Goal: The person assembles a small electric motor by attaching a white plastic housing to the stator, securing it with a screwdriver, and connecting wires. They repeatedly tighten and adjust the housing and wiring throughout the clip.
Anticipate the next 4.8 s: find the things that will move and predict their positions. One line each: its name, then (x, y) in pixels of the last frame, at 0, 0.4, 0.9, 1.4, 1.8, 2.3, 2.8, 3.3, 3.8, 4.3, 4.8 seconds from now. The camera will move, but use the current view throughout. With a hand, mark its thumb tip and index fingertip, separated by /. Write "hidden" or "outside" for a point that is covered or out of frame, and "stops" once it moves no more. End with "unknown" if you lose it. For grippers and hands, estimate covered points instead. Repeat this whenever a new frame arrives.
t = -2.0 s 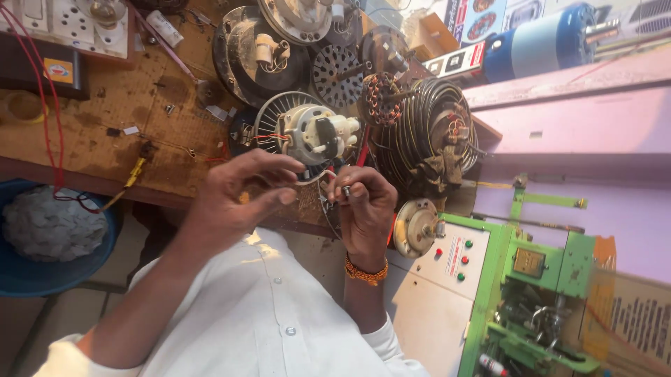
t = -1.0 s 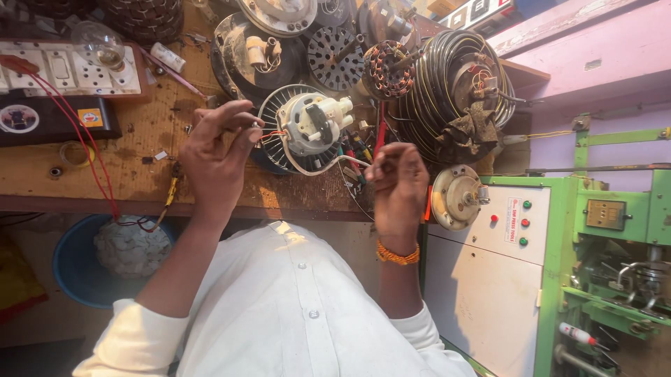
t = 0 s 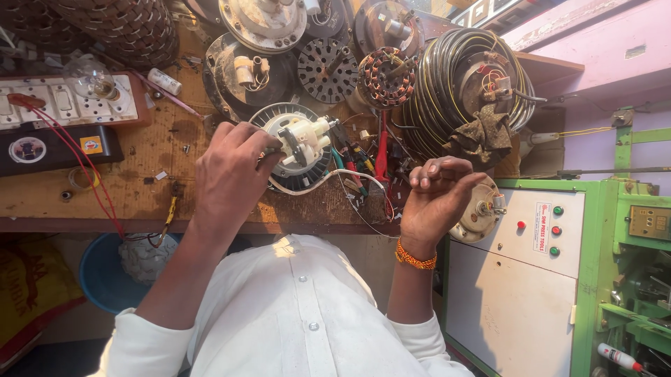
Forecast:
fan motor with white plastic housing: (297, 145) (300, 145) (300, 142) (299, 142) (301, 142) (299, 140) (295, 144) (280, 143) (284, 142) (285, 137) (297, 142)
left hand: (280, 156)/(276, 144) (283, 158)/(279, 148) (283, 156)/(286, 145) (282, 152)/(283, 137) (283, 154)/(285, 139) (283, 152)/(283, 139) (278, 153)/(279, 143) (278, 154)/(263, 149) (275, 159)/(263, 150) (279, 153)/(264, 143) (270, 151)/(276, 140)
right hand: (483, 179)/(445, 168) (499, 185)/(457, 173) (514, 189)/(473, 174) (520, 192)/(480, 175) (521, 192)/(483, 175) (525, 193)/(487, 174) (526, 191)/(489, 174) (486, 173)/(460, 168) (425, 183)/(410, 185) (392, 196)/(400, 185) (389, 204)/(405, 179)

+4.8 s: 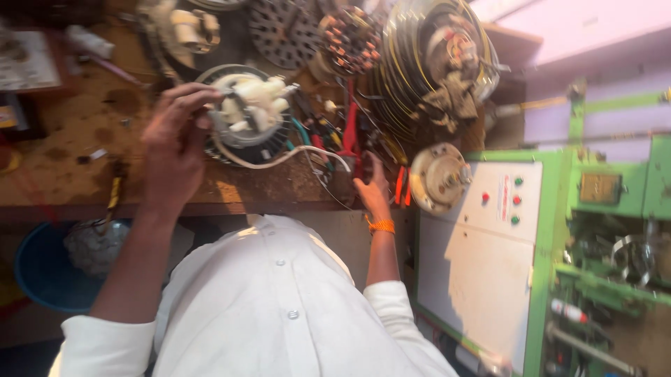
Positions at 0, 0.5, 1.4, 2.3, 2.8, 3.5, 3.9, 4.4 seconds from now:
fan motor with white plastic housing: (250, 109) (241, 117) (246, 109) (240, 120) (231, 126) (233, 126) (234, 128) (227, 131)
long red screwdriver: (351, 128) (415, 133) (404, 114) (548, 158) (435, 34) (383, 13) (380, 23) (403, 40)
left hand: (215, 116)/(221, 102) (223, 130)/(219, 116) (226, 121)/(223, 109) (230, 140)/(227, 117) (222, 135)/(223, 119) (222, 138)/(216, 109) (226, 134)/(222, 124) (221, 138)/(214, 123)
right hand: (356, 179)/(371, 152) (451, 154)/(477, 144) (413, 142)/(437, 113) outside outside outside outside outside

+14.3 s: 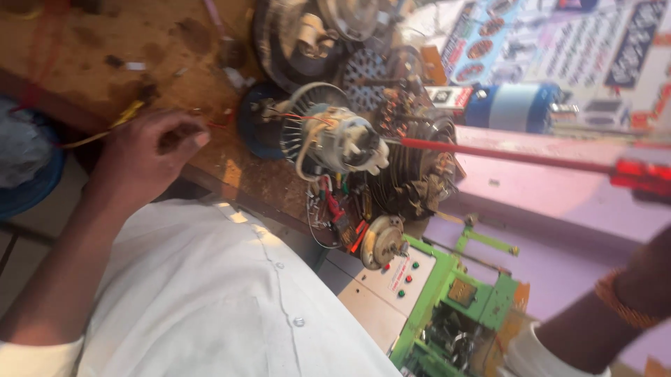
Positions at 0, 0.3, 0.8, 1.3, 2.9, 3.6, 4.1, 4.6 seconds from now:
fan motor with white plastic housing: (335, 138) (335, 138) (321, 133) (330, 145) (332, 143) (334, 140) (334, 133) (334, 133)
long red screwdriver: hidden (579, 182) (543, 170) (542, 176) (523, 208) (540, 167) (537, 207) (426, 188)
left hand: (204, 139)/(199, 131) (269, 148)/(267, 135) (343, 180)/(394, 96) (350, 185)/(396, 100) (340, 173)/(375, 108) (347, 177)/(373, 122) (227, 172)/(220, 142) (242, 180)/(248, 161)

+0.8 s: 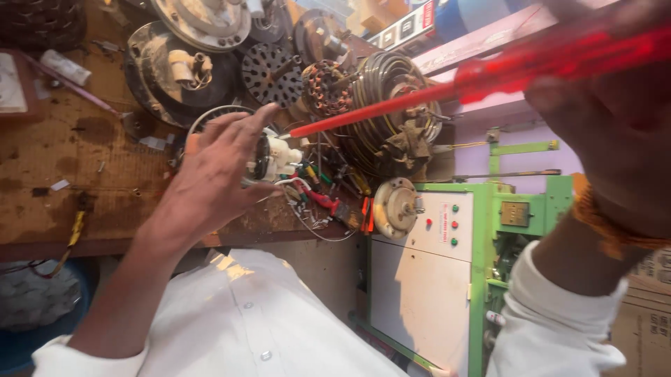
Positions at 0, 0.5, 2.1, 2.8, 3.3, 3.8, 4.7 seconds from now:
fan motor with white plastic housing: (257, 155) (271, 161) (263, 162) (264, 159) (258, 151) stops
long red screwdriver: (451, 91) (464, 93) (467, 134) (436, 95) (475, 128) (387, 151) (328, 167)
left hand: (278, 196)/(268, 99) (289, 196)/(274, 101) (269, 192)/(262, 118) (282, 190)/(276, 129) (177, 239)/(159, 216) (201, 236)/(198, 218) (152, 257)/(146, 251)
right hand: (556, 90)/(555, 82) (545, 90)/(525, 71) (561, 166)/(551, 146) (485, 101)/(480, 73) (524, 127)/(514, 106) unknown

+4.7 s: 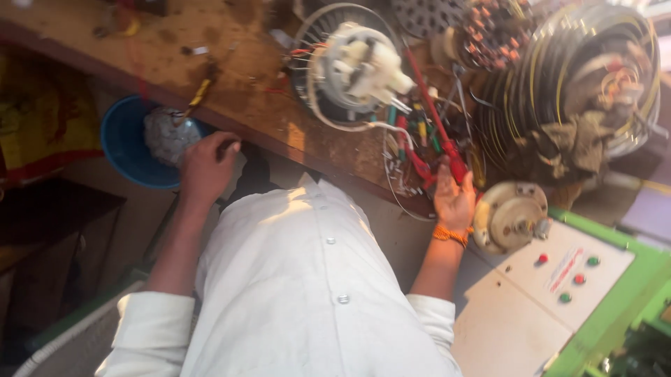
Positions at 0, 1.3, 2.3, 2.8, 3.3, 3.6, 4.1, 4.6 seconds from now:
long red screwdriver: (440, 131) (438, 117) stops
small copper-colored wire piece: hidden (297, 160) (382, 165) (363, 173) (384, 162) (362, 151) (361, 151) (349, 169)
left hand: (237, 146)/(234, 138) (290, 154)/(295, 144) (362, 173)/(363, 164) (352, 177)/(360, 161) (340, 147)/(345, 140) (338, 116)/(356, 110) (356, 162)/(366, 145) (343, 179)/(342, 168)
right hand: (471, 173)/(459, 163) (328, 177)/(327, 161) (391, 167)/(384, 161) (376, 175)/(368, 170) (395, 164)/(385, 159) (370, 155)/(363, 149) (362, 153)/(357, 145) (359, 167)/(353, 162)

